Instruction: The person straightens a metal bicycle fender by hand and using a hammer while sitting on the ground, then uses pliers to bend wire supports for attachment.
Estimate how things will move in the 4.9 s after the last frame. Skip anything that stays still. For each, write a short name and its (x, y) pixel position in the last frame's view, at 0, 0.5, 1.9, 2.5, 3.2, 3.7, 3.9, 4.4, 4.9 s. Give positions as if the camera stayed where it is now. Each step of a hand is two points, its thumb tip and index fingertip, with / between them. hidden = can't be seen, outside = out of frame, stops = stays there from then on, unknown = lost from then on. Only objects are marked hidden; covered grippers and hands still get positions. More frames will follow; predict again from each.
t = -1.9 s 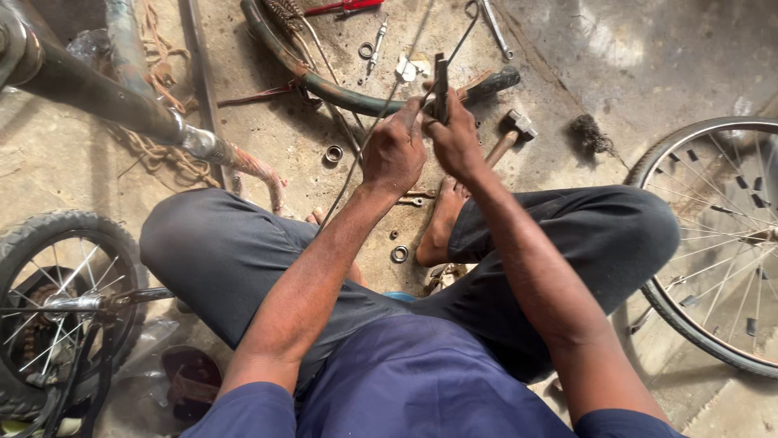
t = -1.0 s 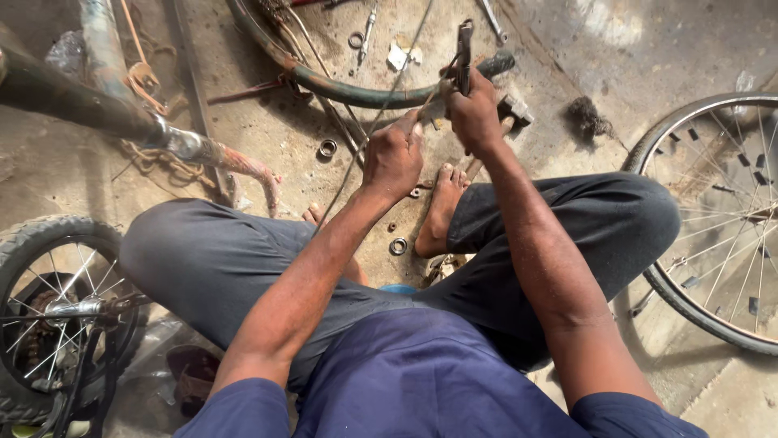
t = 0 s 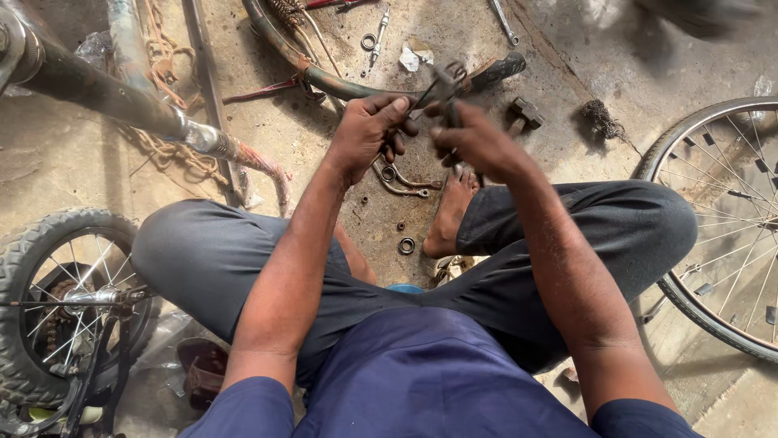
U-shaped wire fender stay: (395, 119) (349, 122) (355, 162) (355, 162) (358, 164) (364, 171) (364, 169) (358, 161) (355, 138)
steel pliers: (447, 97) (474, 103) (453, 146) (447, 151) (450, 151) (446, 150) (444, 147) (453, 135) (452, 131)
left hand: (401, 104)/(414, 103) (359, 83)/(379, 94) (424, 131)/(424, 131) (424, 136)/(424, 144) (425, 136)/(419, 140) (428, 137)/(422, 142) (424, 136)/(419, 150) (423, 128)/(425, 130) (417, 111)/(420, 103)
right hand: (432, 128)/(425, 117) (443, 143)/(435, 133) (462, 178)/(455, 150) (450, 181)/(448, 178) (442, 181)/(453, 186) (457, 177)/(453, 175) (458, 174)/(457, 171) (451, 170)/(454, 162) (464, 168)/(459, 159)

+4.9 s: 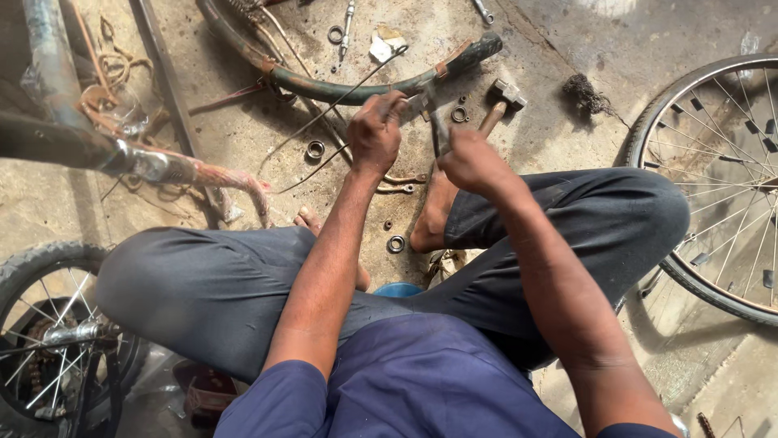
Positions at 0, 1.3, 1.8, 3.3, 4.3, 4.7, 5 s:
U-shaped wire fender stay: (334, 136) (389, 124) (417, 126) (407, 114) (347, 113) (331, 119) (336, 120)
steel pliers: (435, 122) (409, 105) (471, 76) hidden (380, 147) stops
left hand: (398, 102)/(400, 94) (275, 40)/(299, 36) (385, 94)/(400, 86) (351, 102)/(377, 80) (335, 123)/(335, 34) (294, 112)/(334, 40) (293, 107)/(340, 50)
right hand: (451, 160)/(446, 150) (399, 151)/(401, 135) (452, 98)/(454, 94) (472, 88)/(450, 66) (467, 115)/(452, 104) (402, 205)/(417, 174) (401, 204)/(416, 184)

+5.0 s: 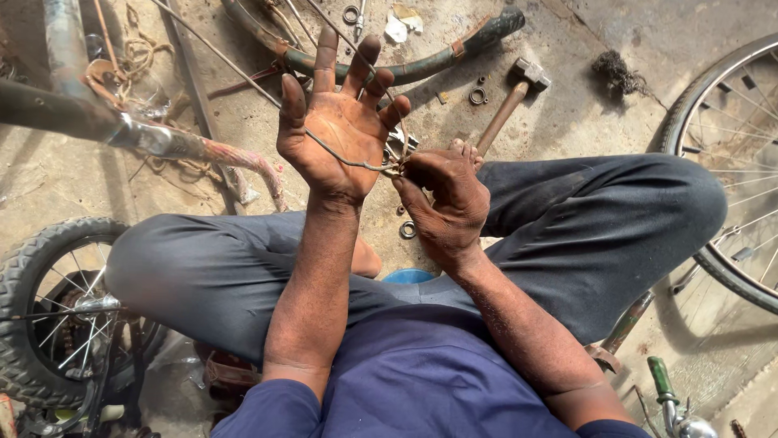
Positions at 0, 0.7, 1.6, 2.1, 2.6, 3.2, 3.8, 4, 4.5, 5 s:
U-shaped wire fender stay: (328, 100) (343, 110) (503, 111) (435, 105) stops
wooden-handled hammer: (511, 103) (511, 103) (511, 103) (511, 103) (529, 85) (486, 108) (488, 103) (514, 85) (509, 90) (494, 98)
left hand: (281, 86)/(331, 26) (383, 158)/(350, 24) (410, 113)/(414, 101) (427, 179)/(407, 146) (433, 158)/(417, 109) (431, 158)/(416, 113) (434, 161)/(419, 118) (432, 159)/(421, 115) (429, 156)/(423, 111) (427, 162)/(420, 118)
right hand: (396, 184)/(411, 163) (408, 186)/(418, 164) (621, 50)/(620, 55) (488, 113)/(485, 98) (518, 125)/(532, 114) (478, 153)/(495, 127) (487, 145)/(499, 125) (504, 133)/(521, 113) (502, 133)/(515, 118) (493, 139)/(506, 119)

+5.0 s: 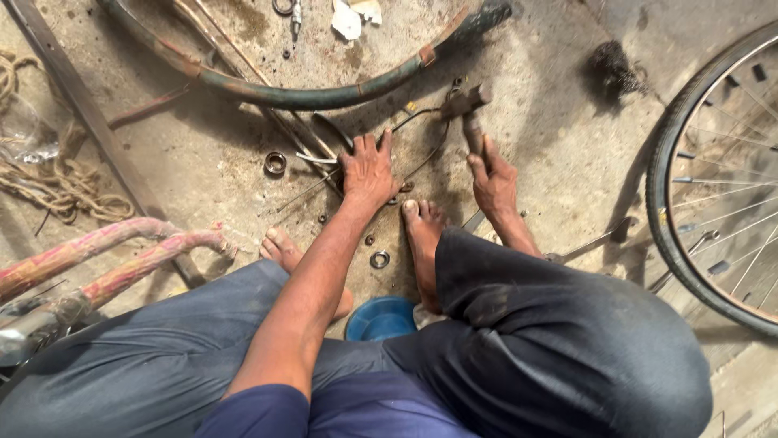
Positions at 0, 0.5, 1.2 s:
wooden-handled hammer: (472, 127) (459, 134) (503, 147)
right hand: (472, 155)/(488, 129) (465, 163)/(479, 138) (511, 145)/(511, 132)

